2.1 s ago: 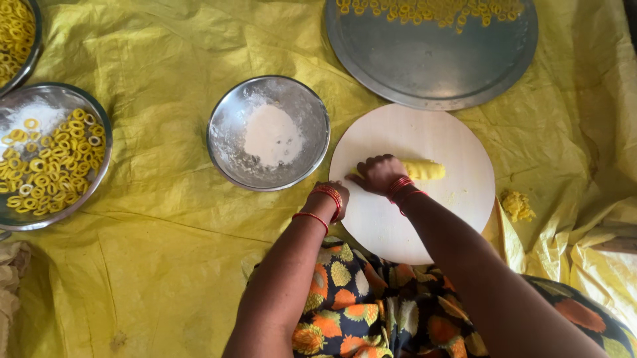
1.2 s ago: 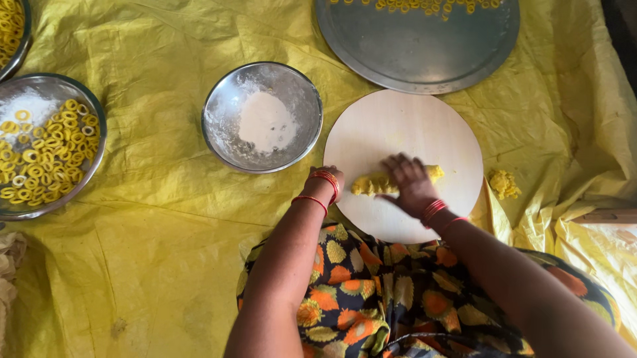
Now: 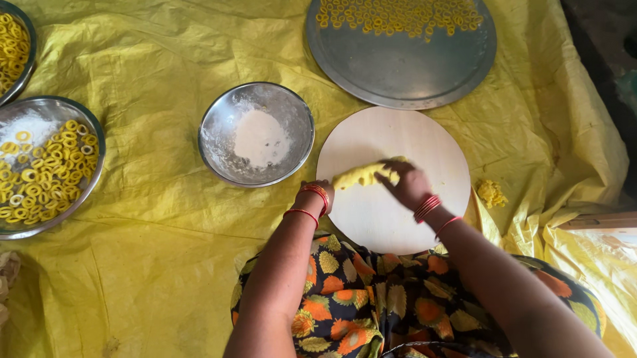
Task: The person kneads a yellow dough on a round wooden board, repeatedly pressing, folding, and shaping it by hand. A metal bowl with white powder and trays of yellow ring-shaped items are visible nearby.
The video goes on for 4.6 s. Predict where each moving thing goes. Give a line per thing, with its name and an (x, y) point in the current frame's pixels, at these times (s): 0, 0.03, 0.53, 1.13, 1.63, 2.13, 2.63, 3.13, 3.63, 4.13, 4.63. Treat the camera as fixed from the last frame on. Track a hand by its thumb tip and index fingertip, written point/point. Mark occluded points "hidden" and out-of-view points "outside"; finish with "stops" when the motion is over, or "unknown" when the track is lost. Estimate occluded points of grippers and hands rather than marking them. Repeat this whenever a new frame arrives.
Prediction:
yellow dough piece: (370, 174) (370, 173) (357, 162) (377, 176) (369, 190) (365, 177) (373, 197) (365, 172) (372, 178) (387, 185) (381, 181)
left hand: (320, 208)/(322, 202) (320, 208)/(322, 203) (320, 205)/(321, 203) (326, 194)/(327, 192) (421, 201)/(416, 164) (420, 164)/(406, 168) (432, 221)/(415, 190) (430, 167)/(412, 138) (447, 197)/(420, 154) (380, 205)/(374, 159) (381, 193)/(373, 173)
right hand: (373, 182)/(379, 163) (377, 176)/(384, 157) (366, 172)/(377, 153) (386, 213)/(393, 179) (425, 221)/(437, 186) (422, 225)/(441, 209) (445, 190)/(433, 179) (442, 189)/(437, 180) (438, 184)/(434, 162) (437, 173)/(438, 161) (387, 194)/(391, 169)

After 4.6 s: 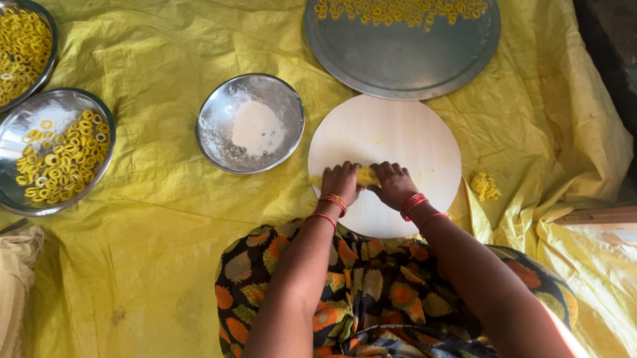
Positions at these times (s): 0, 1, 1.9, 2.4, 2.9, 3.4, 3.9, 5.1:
yellow dough piece: (364, 177) (440, 172) (391, 169) (386, 164) (380, 167) (378, 171) (379, 171) (372, 162)
yellow dough piece: hidden (332, 169) (335, 128) (322, 119) (310, 118) (328, 119) (326, 129) (326, 129)
left hand: (363, 189)/(356, 169) (338, 175)/(327, 161) (328, 163)/(337, 142) (325, 162)/(327, 130) (321, 137)/(298, 114) (317, 144)/(313, 118) (335, 168)/(332, 157) (327, 213)/(331, 200)
right hand: (369, 190)/(374, 166) (429, 167)/(434, 161) (385, 167)/(397, 149) (379, 166)/(392, 148) (377, 176)/(388, 151) (375, 179)/(388, 156) (377, 183)/(392, 159) (358, 193)/(368, 166)

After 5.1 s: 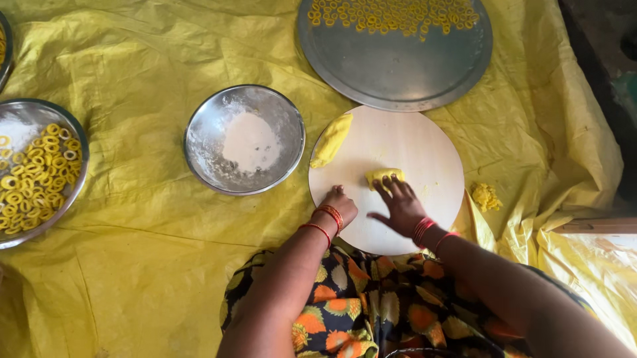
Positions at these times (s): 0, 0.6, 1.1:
yellow dough piece: (384, 178) (394, 206) (367, 153)
right hand: (371, 212)/(379, 182) (384, 238)/(381, 206) (352, 126)/(364, 98)

